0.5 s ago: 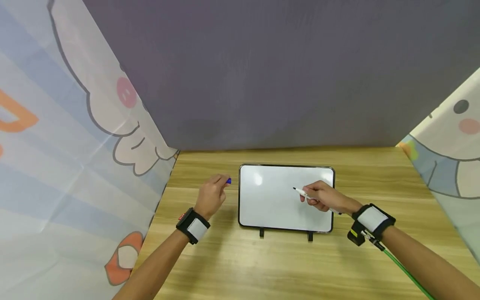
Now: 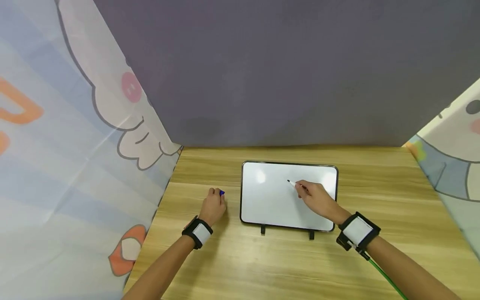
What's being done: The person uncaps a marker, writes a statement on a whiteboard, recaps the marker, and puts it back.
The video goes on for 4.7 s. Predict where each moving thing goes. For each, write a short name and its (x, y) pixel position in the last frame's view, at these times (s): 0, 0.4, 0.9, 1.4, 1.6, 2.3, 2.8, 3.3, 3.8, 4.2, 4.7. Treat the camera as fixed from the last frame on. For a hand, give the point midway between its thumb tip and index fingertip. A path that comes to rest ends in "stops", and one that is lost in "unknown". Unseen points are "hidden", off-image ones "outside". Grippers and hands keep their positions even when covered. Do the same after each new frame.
white marker with blue end: (302, 188) (301, 185) (296, 187) (295, 186) (294, 184) (289, 181) (284, 182) (283, 185) (279, 186) (286, 177) hidden
blue marker cap: (222, 193) (219, 198) (217, 197) (219, 203) stops
left hand: (220, 196) (218, 201) (216, 199) (213, 191) (211, 173) (276, 175) (280, 183) (278, 187) (275, 189) (279, 184) unknown
right hand: (296, 189) (297, 182) (292, 185) (292, 185) (291, 183) (284, 181) (280, 183) (277, 186) (278, 182) (294, 160) unknown

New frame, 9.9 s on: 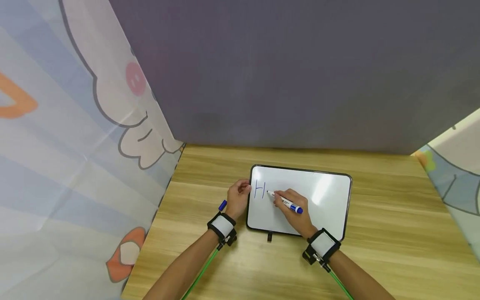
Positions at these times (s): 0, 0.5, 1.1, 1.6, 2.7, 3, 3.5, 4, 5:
white marker with blue end: (285, 202) (283, 201) (286, 200) (282, 205) (289, 197) (288, 204) (296, 199) (295, 199) (296, 204)
right hand: (276, 199) (274, 198) (277, 196) (274, 201) (280, 194) (280, 201) (287, 197) (287, 196) (287, 201)

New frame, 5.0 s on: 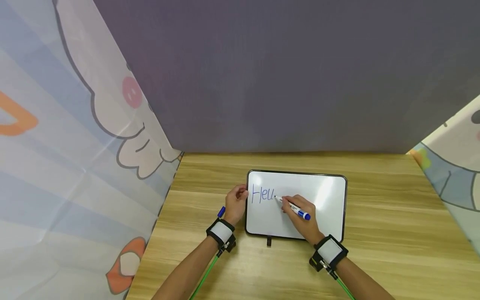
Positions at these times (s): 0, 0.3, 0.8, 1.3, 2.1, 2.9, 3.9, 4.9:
white marker with blue end: (293, 207) (293, 207) (293, 207) (295, 209) (307, 207) (302, 207) (306, 207) (310, 208)
right hand: (284, 204) (284, 204) (284, 204) (286, 207) (298, 204) (294, 204) (297, 204) (301, 205)

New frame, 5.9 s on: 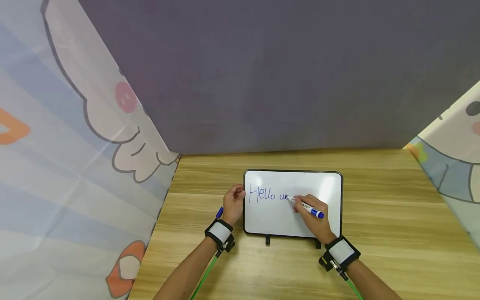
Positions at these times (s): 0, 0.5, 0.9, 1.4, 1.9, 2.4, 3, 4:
white marker with blue end: (305, 207) (309, 207) (309, 206) (310, 205) (309, 208) (312, 206) (313, 203) (316, 209)
right hand: (297, 204) (300, 204) (300, 203) (301, 203) (301, 205) (304, 202) (306, 199) (307, 206)

